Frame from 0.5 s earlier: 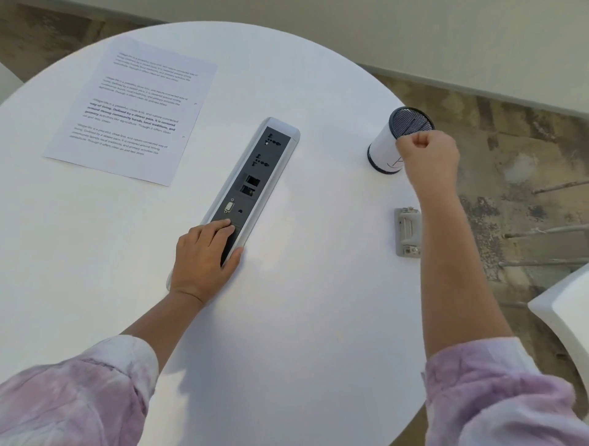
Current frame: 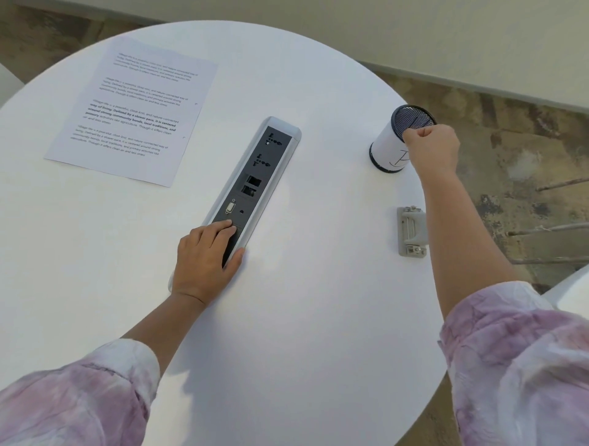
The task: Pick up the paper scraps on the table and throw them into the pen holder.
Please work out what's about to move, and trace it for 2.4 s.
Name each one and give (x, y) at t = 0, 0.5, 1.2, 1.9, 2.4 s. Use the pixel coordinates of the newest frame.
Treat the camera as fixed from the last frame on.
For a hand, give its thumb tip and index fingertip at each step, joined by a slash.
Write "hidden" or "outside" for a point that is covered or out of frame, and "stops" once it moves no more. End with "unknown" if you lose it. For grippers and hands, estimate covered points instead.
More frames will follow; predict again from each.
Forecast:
tiny white paper scraps: (419, 132) (421, 138) (431, 137) (426, 136) hidden
right hand: (414, 136)/(417, 150) (417, 146)/(419, 155) (421, 141)/(426, 145) (419, 134)/(414, 142) (366, 218)/(375, 203)

